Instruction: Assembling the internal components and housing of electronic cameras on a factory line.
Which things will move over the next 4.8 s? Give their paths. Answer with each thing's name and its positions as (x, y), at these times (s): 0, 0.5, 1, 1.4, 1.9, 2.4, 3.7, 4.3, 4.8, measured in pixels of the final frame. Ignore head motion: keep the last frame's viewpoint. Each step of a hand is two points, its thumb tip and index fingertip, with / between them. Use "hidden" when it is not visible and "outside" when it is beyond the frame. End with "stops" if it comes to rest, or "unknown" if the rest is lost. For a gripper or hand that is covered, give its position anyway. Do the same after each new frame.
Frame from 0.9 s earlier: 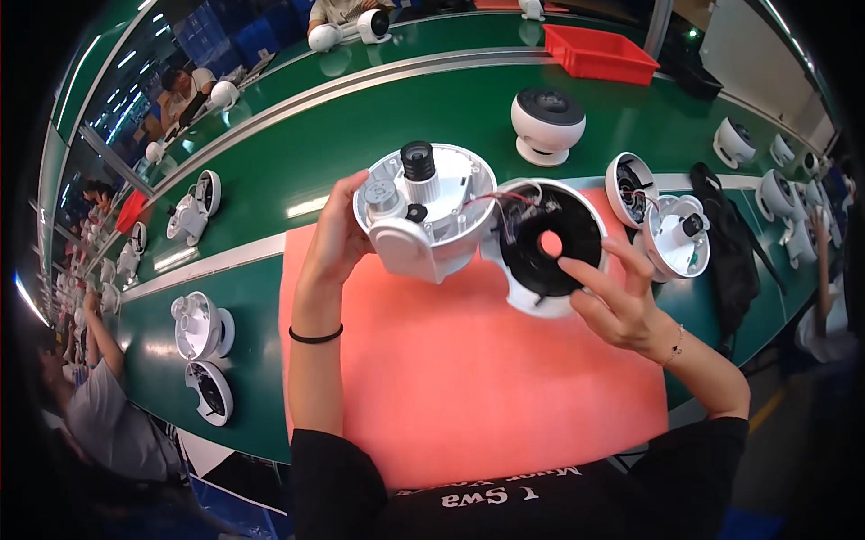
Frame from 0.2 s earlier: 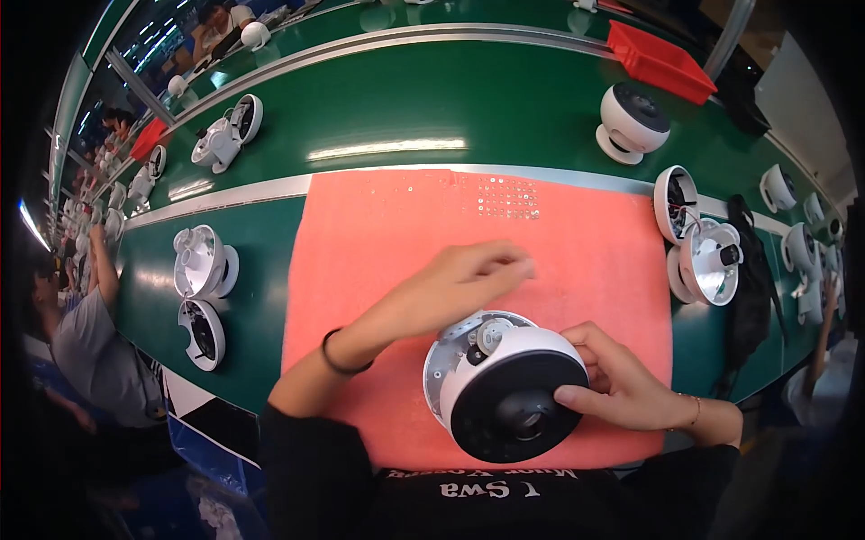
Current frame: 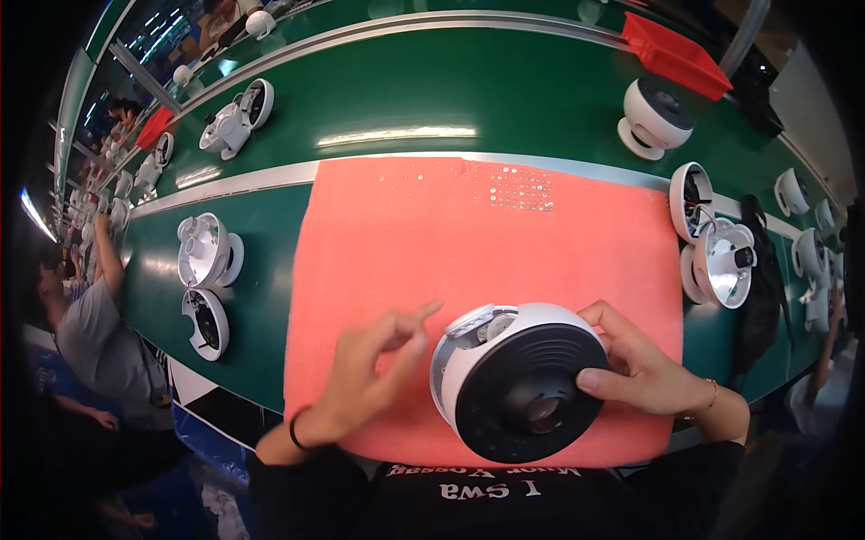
white dome camera with black face: (520, 382) (492, 387) (473, 388) (456, 394) (429, 394) (415, 391) (499, 61) (469, 56) (469, 56)
white dome camera with black face: (235, 120) (235, 120) (235, 120) (235, 120) (235, 120) (235, 120) (235, 120) (307, 91) (315, 86)
left hand: (422, 348)/(427, 341) (426, 427)/(445, 394) (441, 426)/(391, 400) (426, 425)/(377, 406) (400, 428)/(356, 405) (414, 437)/(409, 333) (383, 96)/(400, 102) (270, 107)/(276, 117) (261, 103)/(278, 106)
right hand: (570, 381)/(559, 337) (544, 404)/(543, 352) (521, 353)/(555, 357) (501, 355)/(543, 348) (453, 453)/(427, 410) (450, 396)/(460, 317) (531, 70)/(512, 82) (428, 167)/(411, 169) (421, 174)/(402, 144)

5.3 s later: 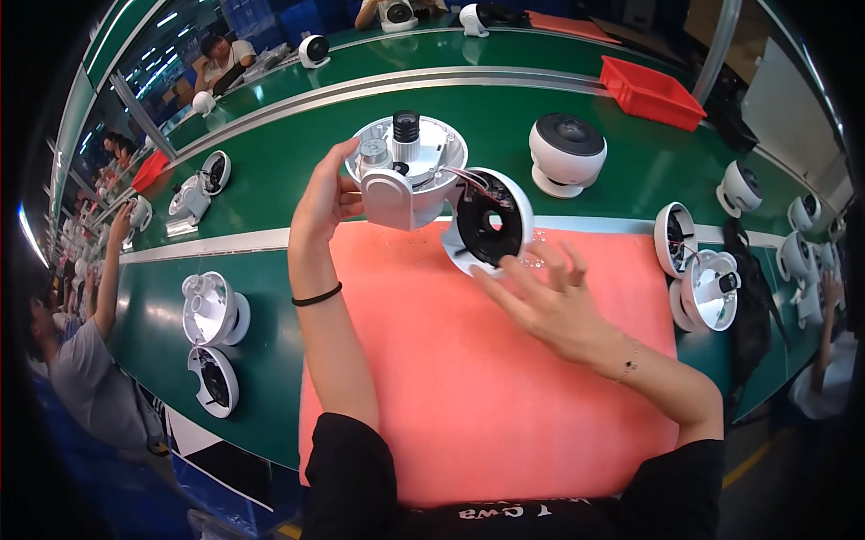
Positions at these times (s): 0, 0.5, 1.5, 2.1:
white dome camera with black face: (435, 189) (455, 272) (484, 409) (468, 409)
left hand: (352, 139)/(367, 157) (411, 159)/(427, 171) (444, 420)/(425, 390) (442, 449)/(400, 415)
right hand: (526, 295)/(486, 277) (589, 352)/(590, 354) (548, 429)/(552, 371) (513, 380)/(551, 375)

